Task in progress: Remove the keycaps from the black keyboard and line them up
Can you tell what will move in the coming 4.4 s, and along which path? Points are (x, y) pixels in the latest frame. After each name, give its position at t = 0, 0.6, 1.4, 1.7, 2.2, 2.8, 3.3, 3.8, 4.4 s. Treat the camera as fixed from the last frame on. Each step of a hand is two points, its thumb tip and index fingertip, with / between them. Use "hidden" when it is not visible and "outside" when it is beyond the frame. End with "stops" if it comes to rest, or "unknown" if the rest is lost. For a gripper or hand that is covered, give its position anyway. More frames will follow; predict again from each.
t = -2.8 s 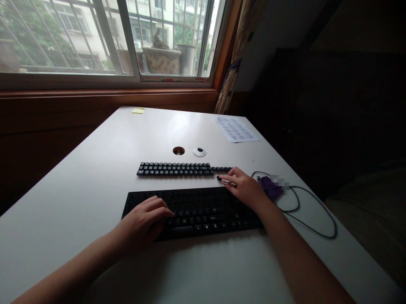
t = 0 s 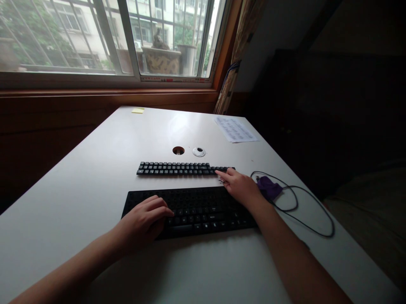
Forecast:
wire keycap puller: (223, 181) (224, 183) (224, 181) (223, 180) (223, 180) (223, 180) (224, 180) (255, 176) (256, 178)
right hand: (226, 182)/(217, 172) (225, 182)/(218, 175) (226, 181)/(218, 173) (225, 181)/(216, 171) (225, 182)/(216, 172) (225, 181)/(216, 172) (225, 181)/(217, 171) (251, 165)/(249, 179) (240, 174)/(244, 189)

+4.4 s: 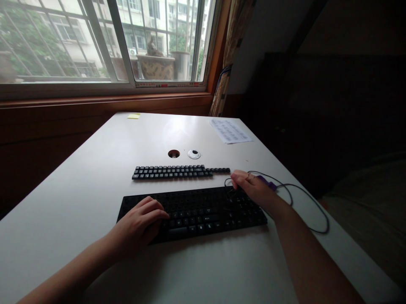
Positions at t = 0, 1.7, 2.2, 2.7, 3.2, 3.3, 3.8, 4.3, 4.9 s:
wire keycap puller: (247, 177) (245, 185) (239, 193) (239, 193) (200, 201) (193, 203) (178, 211) stops
left hand: (158, 220)/(170, 220) (157, 221)/(170, 220) (158, 220)/(169, 221) (158, 220)/(170, 221) (163, 216)/(169, 213) (164, 215)/(169, 212) (166, 211)/(160, 212) stops
right hand: (233, 174)/(237, 189) (230, 181)/(238, 195) (240, 171)/(241, 186) (241, 170)/(242, 186) (207, 192)/(206, 200) (199, 200)/(202, 207) (184, 224)/(181, 219) (183, 225)/(181, 220) (180, 228)/(178, 222)

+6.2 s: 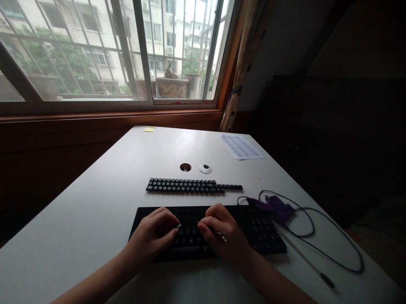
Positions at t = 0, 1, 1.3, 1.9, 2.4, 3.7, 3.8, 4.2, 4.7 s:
wire keycap puller: (214, 231) (216, 245) (242, 202) (239, 197) (242, 201) stops
black keycap: (178, 225) (189, 235) (225, 197) (228, 196) (228, 195) (228, 192) stops
left hand: (177, 228)/(178, 228) (186, 241)/(185, 235) (175, 229)/(178, 230) (171, 229)/(177, 229) (172, 229)/(178, 230) (172, 231)/(177, 236) stops
right hand: (204, 226)/(202, 229) (199, 237)/(194, 229) (230, 199)/(227, 196) (233, 197)/(230, 195) (236, 199)/(231, 197) (237, 195)/(227, 192) stops

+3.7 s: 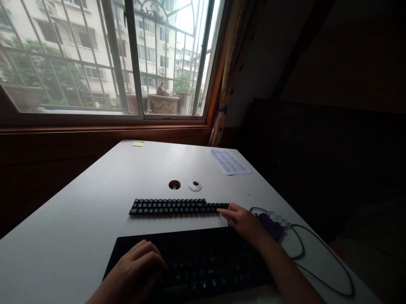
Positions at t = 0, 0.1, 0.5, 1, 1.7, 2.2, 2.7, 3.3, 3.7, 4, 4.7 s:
right hand: (227, 215)/(217, 211) (227, 215)/(217, 211) (227, 215)/(217, 210) (228, 215)/(217, 208) (234, 219)/(217, 210) stops

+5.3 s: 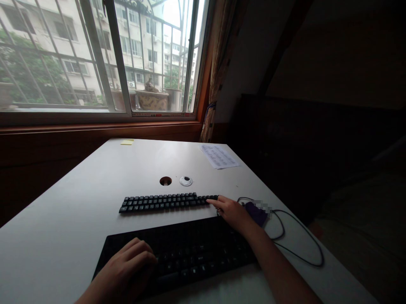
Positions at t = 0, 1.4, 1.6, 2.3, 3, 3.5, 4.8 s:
wire keycap puller: (220, 212) (248, 202) (244, 203) (235, 207) (240, 206) (238, 205) (233, 216)
left hand: (149, 263)/(156, 269) (151, 267)/(161, 263) (151, 266)/(160, 261) stops
right hand: (221, 209)/(207, 201) (237, 193)/(235, 210) (232, 199)/(236, 216) (221, 211)/(229, 217) (227, 206)/(236, 216) (227, 201)/(231, 214) (228, 197)/(232, 210)

